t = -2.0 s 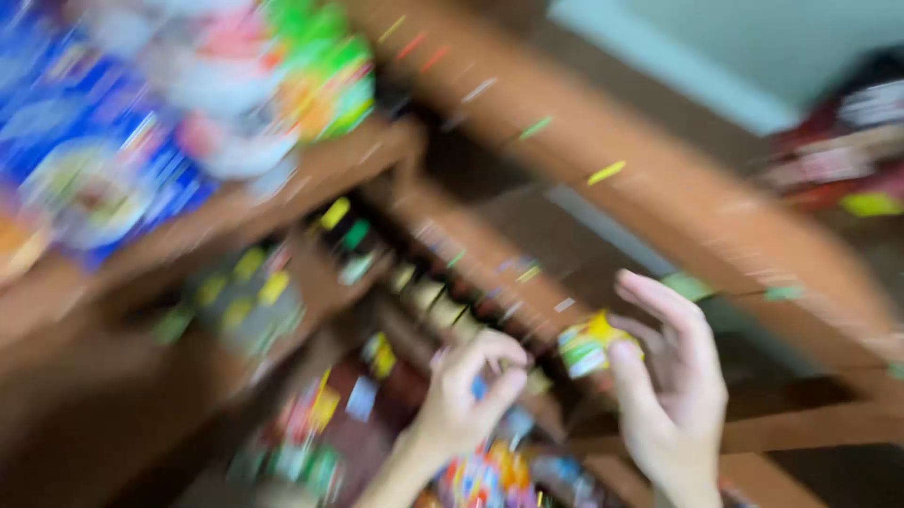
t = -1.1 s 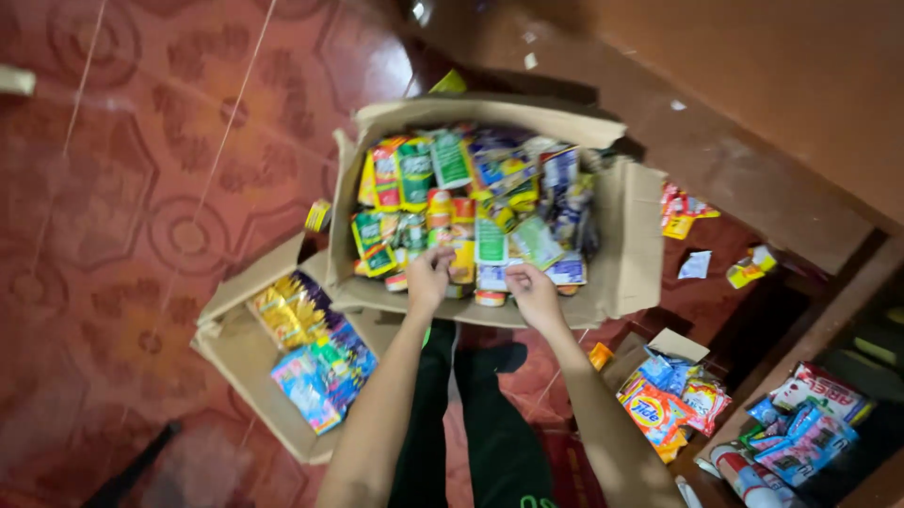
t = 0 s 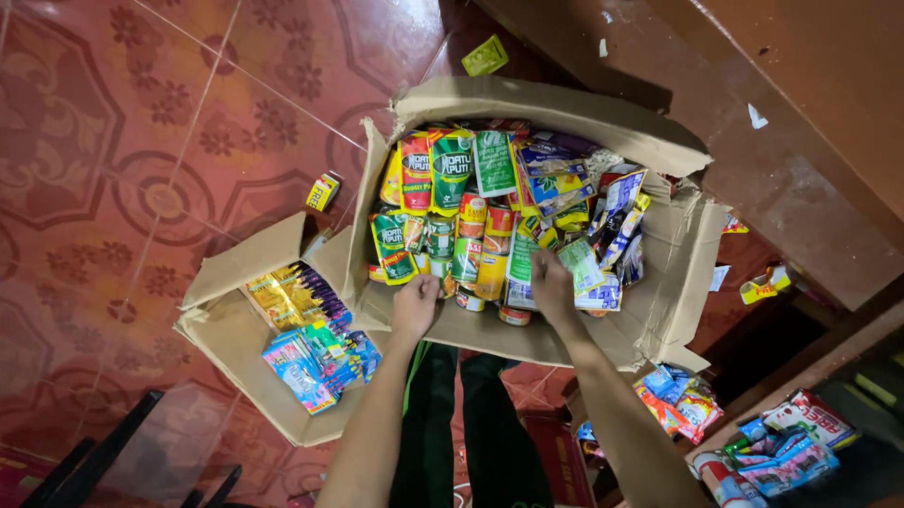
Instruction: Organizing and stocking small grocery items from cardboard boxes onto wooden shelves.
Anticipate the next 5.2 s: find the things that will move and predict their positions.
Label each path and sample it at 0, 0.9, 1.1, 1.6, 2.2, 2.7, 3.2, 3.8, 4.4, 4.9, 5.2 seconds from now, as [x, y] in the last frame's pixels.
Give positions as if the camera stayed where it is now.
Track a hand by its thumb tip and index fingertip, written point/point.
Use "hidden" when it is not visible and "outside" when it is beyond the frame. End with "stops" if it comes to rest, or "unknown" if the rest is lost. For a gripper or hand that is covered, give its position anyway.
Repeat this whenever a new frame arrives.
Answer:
black and red Mang Tomas sauce pouch: hidden [469, 176] [455, 235] [501, 315] [636, 415] outside outside hidden outside outside outside
left hand: [435, 282]/[435, 281] [441, 234]/[446, 233] [427, 215]/[466, 212] [474, 270]/[523, 293] [652, 371]/[656, 391] outside outside outside outside outside outside
right hand: [532, 261]/[533, 259] [487, 212]/[487, 202] [469, 287]/[468, 277] [509, 331]/[497, 331] [634, 442]/[621, 422] outside outside outside outside outside outside

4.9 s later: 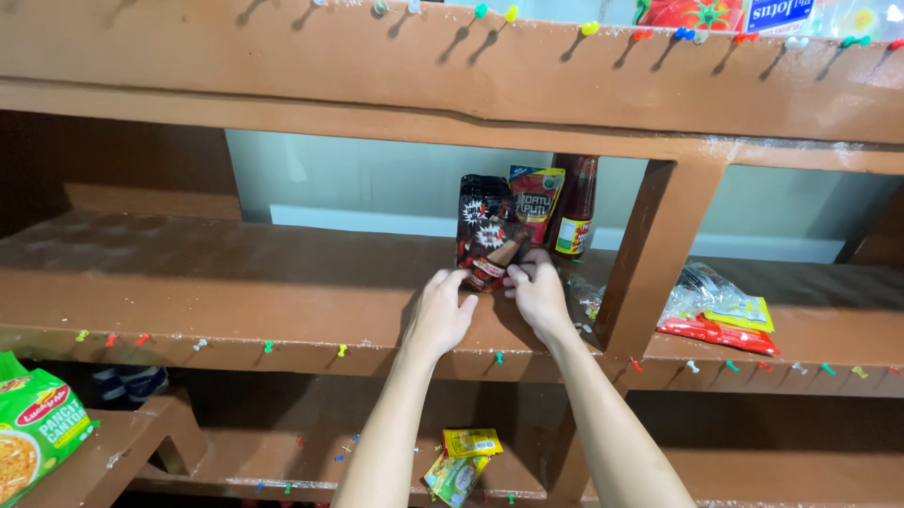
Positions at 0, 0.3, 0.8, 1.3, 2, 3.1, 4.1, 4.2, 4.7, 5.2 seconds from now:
left hand: [473, 295]/[466, 271] [473, 301]/[462, 272] [480, 298]/[466, 270] [482, 301]/[465, 267] [464, 289]/[443, 236] [467, 284]/[432, 239] outside outside outside outside
right hand: [511, 266]/[514, 261] [503, 276]/[504, 269] [501, 283]/[495, 267] [503, 285]/[496, 268] [502, 292]/[509, 246] [521, 285]/[516, 260] outside outside outside outside

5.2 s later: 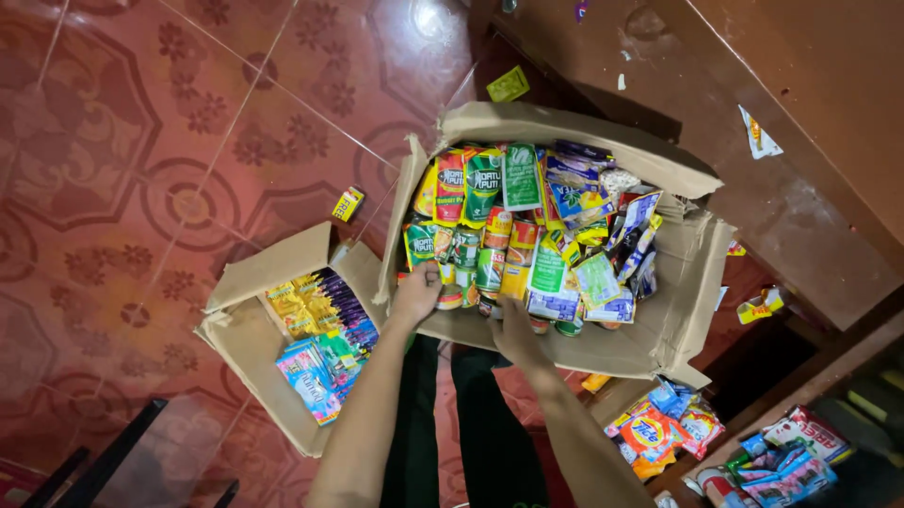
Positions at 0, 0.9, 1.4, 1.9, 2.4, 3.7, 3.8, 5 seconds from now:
black and red Mang Tomas sauce pouch: hidden hidden hidden hidden hidden [599, 431] [659, 480] outside
left hand: [438, 282]/[434, 269] [435, 252]/[432, 238] [450, 241]/[446, 231] [523, 219]/[528, 203] [539, 212]/[531, 198] [584, 480]/[606, 444] outside/[658, 494] outside
right hand: [489, 319]/[498, 300] [485, 290]/[495, 278] [507, 277]/[525, 278] [539, 263]/[542, 278] [533, 255]/[536, 273] [609, 439]/[607, 418] outside/[660, 473] outside

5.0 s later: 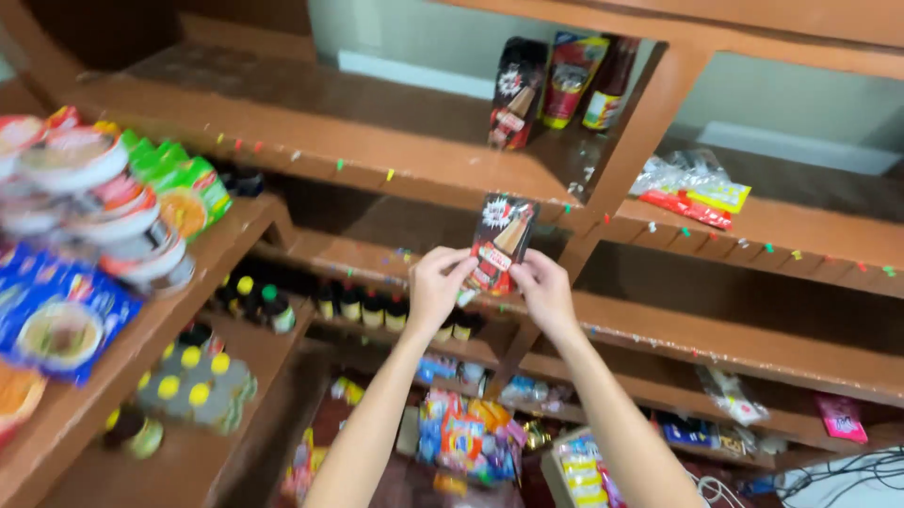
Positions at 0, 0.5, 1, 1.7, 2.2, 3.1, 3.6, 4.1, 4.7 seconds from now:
black and red Mang Tomas sauce pouch: [500, 244] [508, 127] [501, 136] [496, 128] [495, 121] [496, 122] [493, 119] [499, 118] [485, 138]
left hand: [473, 267]/[471, 260] [484, 136]/[483, 133] [482, 140]/[474, 139] [482, 147]/[476, 139] [483, 152]/[479, 117] [478, 151]/[478, 121] [473, 148]/[476, 119] [477, 142]/[478, 122] [399, 306]/[404, 298]
right hand: [512, 272]/[507, 258] [521, 148]/[521, 145] [534, 155]/[532, 147] [514, 164]/[504, 158] [514, 162]/[507, 149] [517, 165]/[509, 155] [519, 166]/[513, 165] [522, 167]/[517, 168] [504, 183]/[498, 185]

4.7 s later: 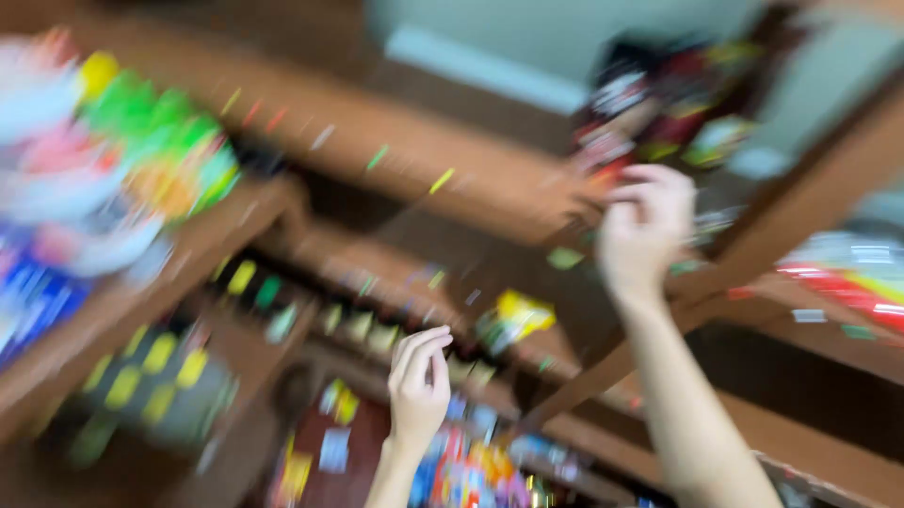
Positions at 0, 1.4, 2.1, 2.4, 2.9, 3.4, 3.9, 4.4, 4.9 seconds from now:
left hand: [438, 348]/[447, 338] outside outside outside outside outside outside outside outside
right hand: [629, 199]/[621, 201] outside outside outside outside outside outside outside outside

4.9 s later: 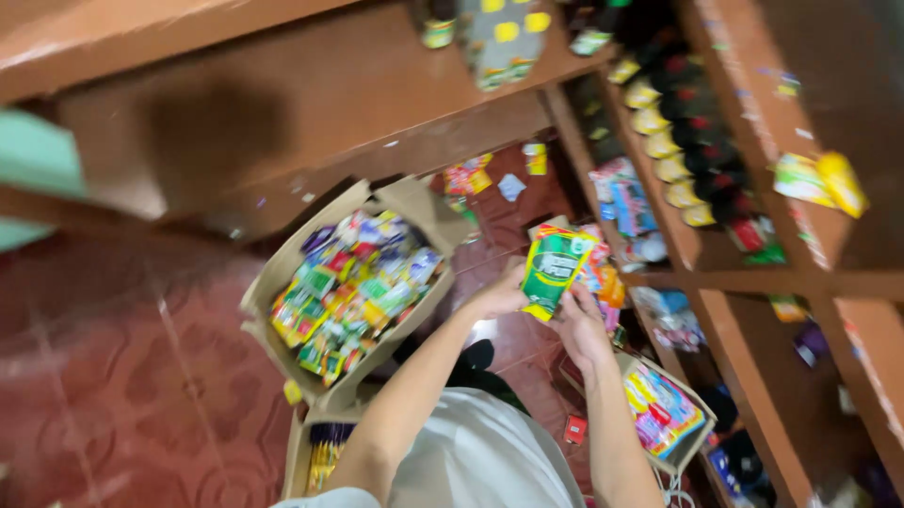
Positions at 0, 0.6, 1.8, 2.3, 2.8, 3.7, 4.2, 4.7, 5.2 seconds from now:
green Datu Puti vinegar pouch: [555, 270] [658, 271] outside outside outside outside outside outside outside
left hand: [527, 302]/[544, 264] [614, 277]/[619, 274] outside outside outside outside outside outside outside
right hand: [567, 292]/[559, 280] [673, 295]/[675, 292] outside outside outside outside outside outside outside

